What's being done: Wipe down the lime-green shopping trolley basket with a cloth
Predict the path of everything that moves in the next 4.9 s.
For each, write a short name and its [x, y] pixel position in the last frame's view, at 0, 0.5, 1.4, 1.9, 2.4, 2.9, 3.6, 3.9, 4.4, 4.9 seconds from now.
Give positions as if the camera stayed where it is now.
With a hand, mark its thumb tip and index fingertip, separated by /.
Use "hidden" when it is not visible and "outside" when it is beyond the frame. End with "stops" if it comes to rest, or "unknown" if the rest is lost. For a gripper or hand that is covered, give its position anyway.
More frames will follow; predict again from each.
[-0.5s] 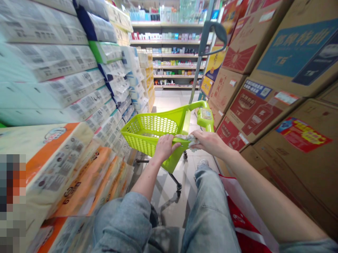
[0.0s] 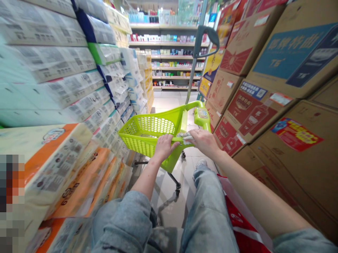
lime-green shopping trolley: [164, 131] [165, 133] [167, 132] [168, 132] [168, 134] [171, 135] [171, 137] [170, 138] stops
grey-white wiping cloth: [186, 137] [186, 138] [197, 138] [200, 129] [199, 136] [194, 139] [200, 131] [201, 131] [192, 140] [221, 127]
left hand: [179, 142]/[173, 140] [180, 143]/[174, 141] [180, 144]/[177, 139] [183, 144]/[180, 139] [184, 146]/[179, 142] [188, 147]/[185, 139] [174, 149]/[174, 145] [176, 150]/[173, 150] stops
right hand: [187, 139]/[190, 136] [187, 144]/[190, 139] [199, 140]/[197, 137] [206, 129]/[203, 127] [200, 140]/[200, 137] [194, 143]/[199, 138] [199, 130]/[204, 132] [199, 131]/[203, 131] [187, 149]/[181, 142] [217, 134]/[215, 126]

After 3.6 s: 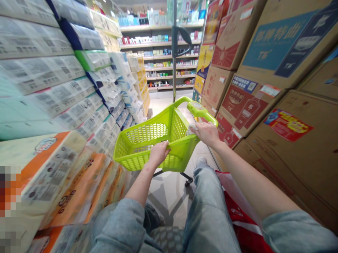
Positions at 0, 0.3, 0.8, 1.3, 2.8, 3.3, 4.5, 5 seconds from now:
lime-green shopping trolley: [165, 137] [164, 139] [162, 140] [162, 140] [159, 142] stops
grey-white wiping cloth: [192, 129] [192, 130] [185, 138] [212, 123] [186, 157] [189, 154] [177, 151] [180, 144]
left hand: [169, 150]/[169, 145] [171, 150]/[168, 150] stops
right hand: [191, 128]/[196, 130] [191, 129]/[195, 129] [180, 148]/[174, 142] [208, 131]/[206, 123] [184, 155]/[187, 154] [188, 149]/[192, 150] [177, 153]/[175, 146] [179, 145]/[174, 140]

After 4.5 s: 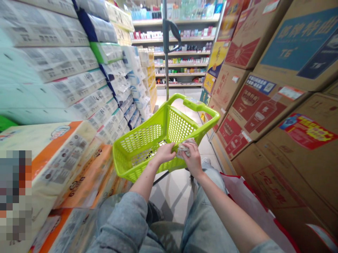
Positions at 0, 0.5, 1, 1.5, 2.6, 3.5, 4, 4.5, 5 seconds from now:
grey-white wiping cloth: [184, 148] [188, 141] [198, 132] [182, 144] [180, 141] [179, 144] [199, 139] [183, 151] [192, 149]
left hand: [174, 153]/[175, 149] [172, 152]/[175, 149] [166, 154]/[165, 156] [167, 155]/[166, 156] [168, 155]/[168, 154] [169, 156]/[169, 154] stops
right hand: [183, 150]/[183, 144] [187, 142]/[182, 138] [199, 132]/[195, 128] [182, 143]/[178, 140] [185, 149]/[177, 144] [181, 151]/[175, 149] [198, 142]/[197, 139] [182, 155]/[178, 150] [192, 149]/[190, 145]

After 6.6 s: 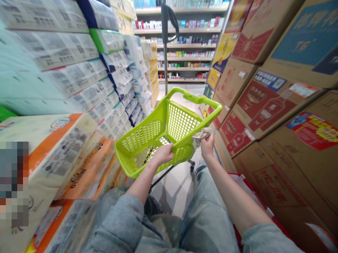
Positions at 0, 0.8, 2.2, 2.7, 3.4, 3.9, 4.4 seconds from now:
grey-white wiping cloth: [201, 136] [194, 127] [179, 138] [171, 146] [180, 135] [179, 136] [170, 147]
left hand: [171, 153]/[173, 150] [171, 153]/[173, 150] [160, 160]/[160, 160] [165, 157]/[162, 160] [134, 147]/[139, 139] [133, 152]/[138, 144] [130, 153]/[136, 144]
right hand: [202, 134]/[204, 132] [195, 130]/[193, 125] [177, 140]/[177, 136] [169, 148]/[171, 144] [178, 135]/[179, 134] [177, 136]/[178, 134] [169, 149]/[169, 144]

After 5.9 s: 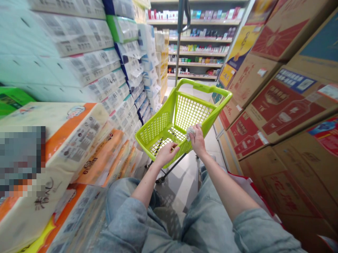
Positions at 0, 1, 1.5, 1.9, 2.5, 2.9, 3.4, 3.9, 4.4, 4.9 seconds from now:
lime-green shopping trolley: [178, 125] [177, 125] [177, 125] [179, 126] [179, 126] [182, 128] stops
grey-white wiping cloth: [191, 132] [190, 138] [192, 145] [193, 143] [196, 143] [196, 147] [194, 151] [193, 154] [191, 149] [193, 149]
left hand: [177, 148]/[177, 147] [176, 150]/[178, 147] [175, 152]/[176, 145] [175, 154]/[177, 148] [175, 154]/[177, 149] [174, 156]/[177, 151] [177, 157]/[180, 151] stops
right hand: [191, 133]/[190, 128] [189, 140]/[187, 134] [194, 145]/[194, 140] [194, 138]/[194, 141] [196, 136]/[197, 139] [198, 139]/[198, 143] [195, 143]/[197, 145] [194, 145]/[195, 148] [191, 146]/[190, 146] [193, 146]/[192, 144]

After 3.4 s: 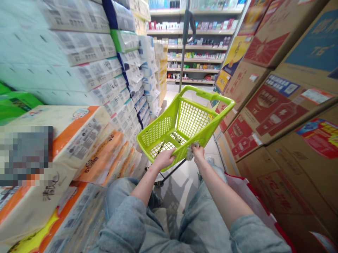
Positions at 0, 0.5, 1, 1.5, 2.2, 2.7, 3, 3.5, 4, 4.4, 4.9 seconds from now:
grey-white wiping cloth: [191, 151] [190, 154] [188, 148] [190, 149] [186, 152] [188, 157] [185, 155] [183, 154] [185, 157] [184, 158] [181, 159]
left hand: [174, 157]/[177, 151] [175, 156]/[178, 151] [176, 155]/[178, 151] [176, 155]/[178, 152] [176, 155]/[178, 152] [178, 147]/[178, 151] [172, 143]/[178, 153] [170, 142]/[176, 153] stops
right hand: [192, 144]/[194, 146] [190, 145]/[192, 148] [187, 146]/[186, 146] [189, 147]/[189, 145] [187, 152]/[185, 148] [189, 155]/[187, 152] [185, 154]/[183, 149] [183, 153]/[180, 149] [186, 158]/[182, 153] [185, 158]/[181, 153] [182, 159]/[179, 154]

